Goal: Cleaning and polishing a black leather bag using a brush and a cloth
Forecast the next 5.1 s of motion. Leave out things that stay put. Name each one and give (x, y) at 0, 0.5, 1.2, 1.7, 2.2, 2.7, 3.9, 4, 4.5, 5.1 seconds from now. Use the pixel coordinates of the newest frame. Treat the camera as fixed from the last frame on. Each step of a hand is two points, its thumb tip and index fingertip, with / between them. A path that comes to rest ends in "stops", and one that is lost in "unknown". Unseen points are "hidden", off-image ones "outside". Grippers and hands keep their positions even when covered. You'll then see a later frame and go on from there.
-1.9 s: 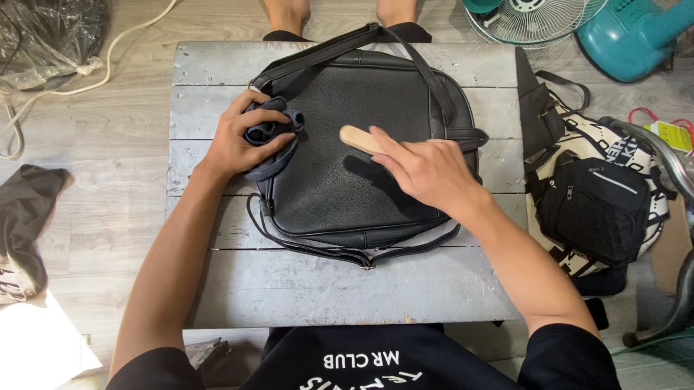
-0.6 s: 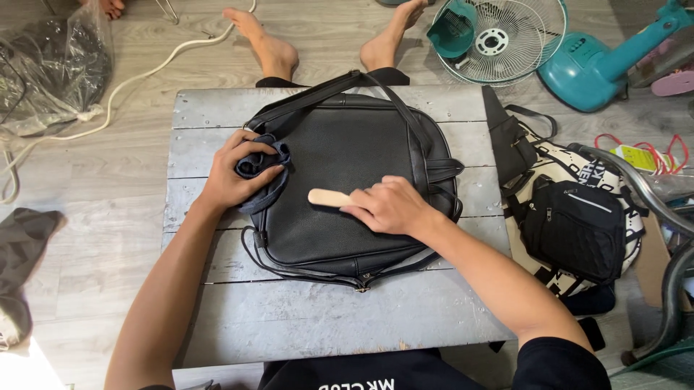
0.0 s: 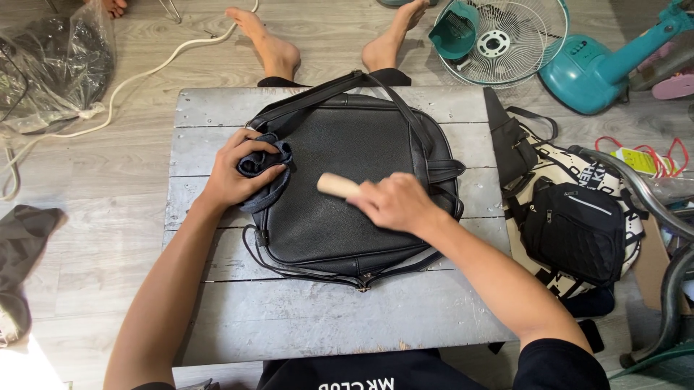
wooden-handled bristle brush: (344, 188) (350, 181) (356, 174) (343, 193) (343, 194) (343, 193) (367, 157) (368, 155) (365, 160) (365, 173)
dark blue cloth: (264, 171) (266, 172) (266, 171) (265, 169) (266, 168) (265, 168) (323, 193) (334, 233) (321, 232) (276, 168)
left hand: (281, 168)/(275, 151) (282, 170)/(276, 152) (283, 170)/(277, 153) (282, 168)/(276, 151) (283, 167)/(277, 150) (283, 167)/(277, 150) (339, 191)/(340, 174) (348, 229)/(356, 212) (330, 226)/(343, 210) (286, 158)/(282, 143)
right hand: (353, 200)/(370, 198) (357, 189)/(374, 189) (361, 185)/(378, 187) (352, 201)/(366, 202) (350, 203)/(371, 203) (350, 203)/(371, 204) (374, 170)/(383, 180) (375, 169)/(382, 178) (373, 173)/(383, 182) (375, 179)/(393, 189)

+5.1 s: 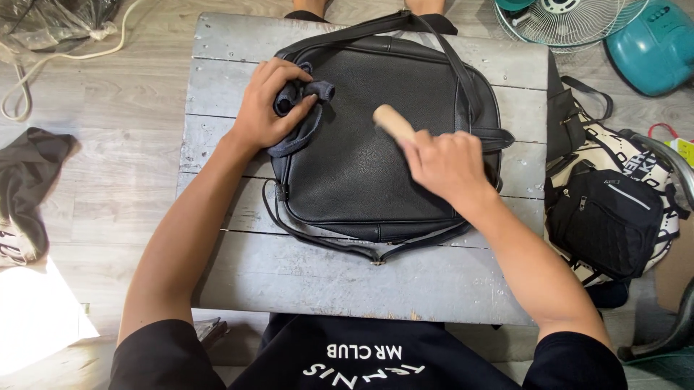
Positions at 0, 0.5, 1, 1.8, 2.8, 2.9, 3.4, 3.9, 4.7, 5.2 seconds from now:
wooden-handled bristle brush: (398, 127) (364, 176) (365, 195) (409, 115) (392, 164) (364, 203) (378, 179) (408, 127) (400, 150) (362, 210)
dark blue cloth: (299, 110) (300, 108) (301, 111) (359, 206) (323, 127) (322, 125) (322, 128) (330, 170) (313, 137) (316, 132)
left hand: (311, 100)/(309, 80) (312, 99)/(310, 80) (313, 105)/(311, 84) (371, 204)/(392, 186) (336, 118)/(337, 100) (336, 117)/(336, 99) (334, 119)/(335, 100) (349, 171)/(356, 150) (324, 129)/(326, 112) (326, 118)/(327, 105)
right hand: (409, 135)/(427, 149) (375, 184)/(401, 191) (379, 199)/(396, 199) (416, 128)/(434, 139) (404, 181)/(421, 182) (377, 212)/(393, 216) (392, 190)/(411, 188) (418, 141)/(431, 155) (410, 164)/(427, 171) (373, 216)/(395, 222)

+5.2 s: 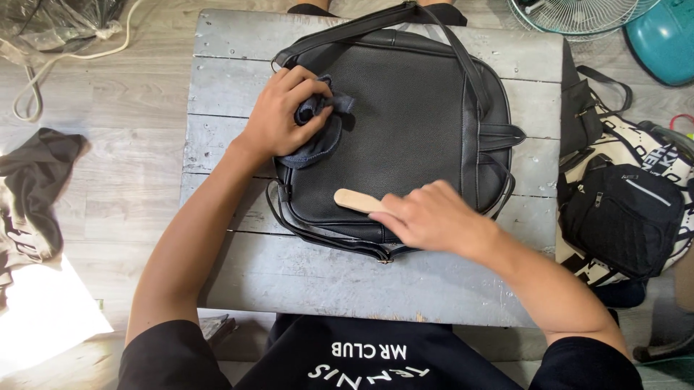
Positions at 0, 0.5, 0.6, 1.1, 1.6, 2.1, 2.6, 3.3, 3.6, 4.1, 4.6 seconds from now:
wooden-handled bristle brush: (365, 204) (397, 161) (372, 196) (416, 109) (418, 141) (398, 160) (362, 215) (387, 215) (381, 216) (413, 113) (417, 130)
dark blue cloth: (317, 125) (318, 130) (319, 131) (347, 163) (311, 120) (316, 123) (317, 120) (318, 123) (323, 125) (370, 167) (297, 141)
left hand: (327, 110)/(327, 97) (327, 115)/(327, 102) (328, 118)/(331, 104) (358, 153)/(371, 131) (320, 109)/(316, 93) (326, 108)/(322, 95) (327, 107)/(326, 94) (327, 111)/(325, 97) (333, 114)/(330, 99) (379, 155)/(396, 131) (311, 128)/(312, 113)
right hand: (376, 210)/(399, 215) (403, 177)/(421, 177) (386, 205)/(405, 208) (430, 130)/(432, 151) (431, 147)/(452, 158) (409, 166)/(432, 173) (377, 221)/(401, 222) (408, 220)/(432, 219) (400, 222)/(423, 224) (422, 129)/(431, 149) (424, 150)/(447, 156)

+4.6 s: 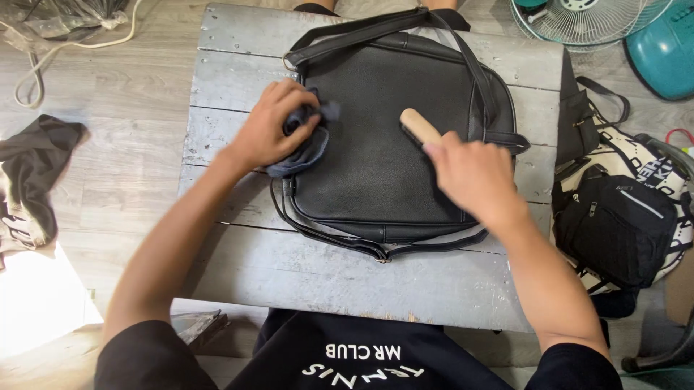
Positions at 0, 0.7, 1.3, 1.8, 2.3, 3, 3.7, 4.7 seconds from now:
wooden-handled bristle brush: (423, 130) (355, 111) (332, 183) (393, 130) (397, 126) (389, 132) (398, 141) (361, 202)
dark blue cloth: (303, 136) (285, 110) (288, 106) (319, 154) (329, 173) (296, 105) (303, 108) (315, 132)
left hand: (317, 124)/(318, 108) (287, 110)/(292, 93) (298, 97)/(287, 80) (323, 153)/(334, 135) (333, 167)/(351, 153) (308, 95)/(302, 75) (315, 102)/(309, 81) (323, 140)/(337, 112)
right hand: (429, 150)/(451, 157) (366, 120)/(393, 119) (349, 190)/(371, 188) (402, 144)/(417, 154) (408, 141)/(424, 153) (399, 148)/(419, 156) (408, 158)/(427, 160) (387, 215)/(393, 208)

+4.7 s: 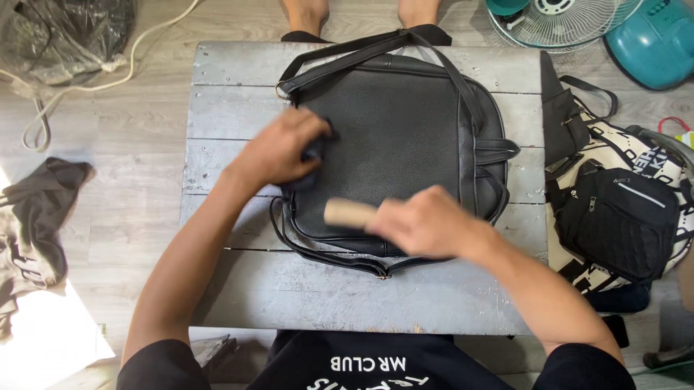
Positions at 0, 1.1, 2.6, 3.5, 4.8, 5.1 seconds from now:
wooden-handled bristle brush: (355, 216) (453, 87) (363, 132) (440, 154) (366, 150) (401, 134)
dark blue cloth: (307, 152) (399, 198) (288, 103) (290, 106) (307, 115) (302, 109)
left hand: (315, 159)/(326, 132) (412, 196)/(445, 170) (284, 80)/(273, 71) (288, 87)/(276, 76) (323, 142)/(321, 107) (309, 129)/(311, 101)
right hand: (380, 227)/(386, 220) (461, 104)/(447, 133) (376, 147)/(388, 135) (458, 174)/(464, 168) (381, 171)/(390, 154) (409, 152)/(417, 157)

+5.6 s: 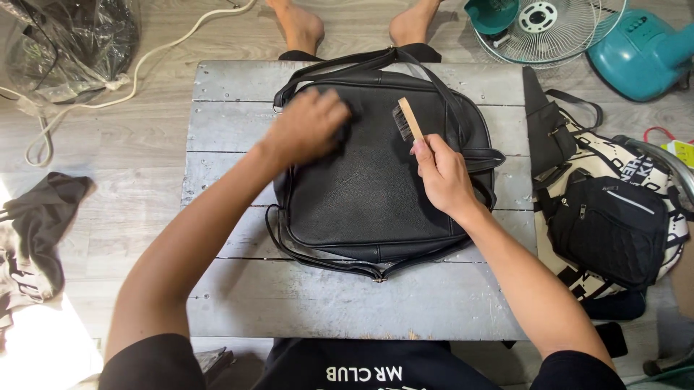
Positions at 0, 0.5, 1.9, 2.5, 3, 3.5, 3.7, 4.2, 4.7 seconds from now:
wooden-handled bristle brush: (411, 124) (493, 98) (515, 103) (521, 99) (430, 136) (338, 194) (333, 132) (320, 128) (319, 152)
dark blue cloth: (329, 132) (401, 113) (397, 182) (412, 145) (306, 121) (277, 108) stops
left hand: (333, 134)/(343, 109) (403, 124)/(415, 94) (401, 192)/(420, 164) (421, 152)/(436, 123) (310, 131)/(309, 105) (279, 106)/(276, 93) stops
right hand: (417, 143)/(411, 154) (492, 127)/(466, 130) (509, 135)/(482, 131) (519, 125)/(494, 125) (436, 149)/(451, 165) (350, 205)/(370, 207) (343, 143)/(363, 145) (329, 140)/(346, 148) (333, 162)/(351, 169)

